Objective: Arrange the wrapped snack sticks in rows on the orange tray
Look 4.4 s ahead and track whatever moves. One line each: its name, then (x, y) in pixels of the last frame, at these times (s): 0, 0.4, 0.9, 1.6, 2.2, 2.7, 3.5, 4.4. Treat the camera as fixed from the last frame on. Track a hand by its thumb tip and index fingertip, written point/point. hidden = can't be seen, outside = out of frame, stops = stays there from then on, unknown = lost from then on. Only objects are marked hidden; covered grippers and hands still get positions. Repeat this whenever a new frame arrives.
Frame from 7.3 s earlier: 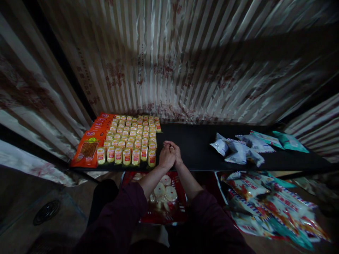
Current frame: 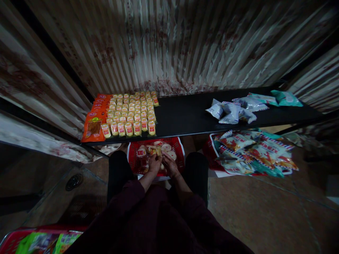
yellow wrapped snack with red label: (159, 152) (156, 154) (155, 156) (156, 155) (159, 155) (162, 152) (168, 145) (168, 123)
right hand: (163, 157)/(162, 152) (162, 158)/(161, 154) (160, 159)/(160, 154) (160, 159)/(160, 156) (159, 159)/(159, 157) (164, 157)/(164, 153) (170, 151)/(170, 146) (170, 129)/(170, 124)

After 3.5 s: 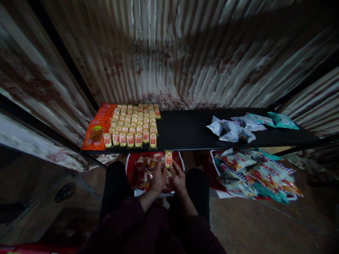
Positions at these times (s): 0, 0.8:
yellow wrapped snack with red label: (168, 159) (169, 137)
left hand: (164, 169)/(166, 164) (164, 147)/(167, 143)
right hand: (170, 166)/(170, 160) (171, 142)/(171, 138)

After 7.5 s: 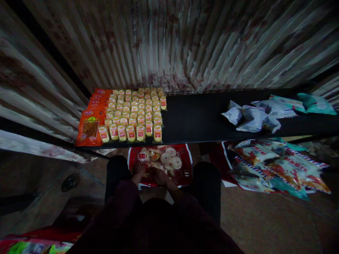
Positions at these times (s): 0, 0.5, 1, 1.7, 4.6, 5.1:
yellow wrapped snack with red label: hidden hidden (156, 162) (161, 156) (161, 160) (161, 161)
right hand: (147, 175)/(146, 172) (149, 174)/(148, 173) (162, 165)/(161, 164) (168, 164)/(166, 160) (164, 166)/(163, 162) (165, 166)/(163, 162)

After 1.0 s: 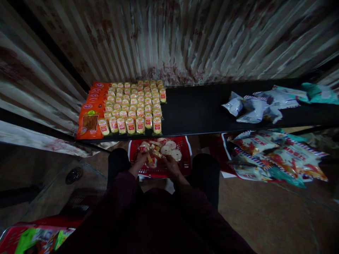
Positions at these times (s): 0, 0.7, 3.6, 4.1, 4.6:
yellow wrapped snack with red label: (157, 154) (162, 149) (161, 152) stops
left hand: (151, 152)/(149, 153) (154, 150)/(151, 144) (161, 159)/(160, 156) (164, 159)/(162, 157) (163, 158)/(162, 154)

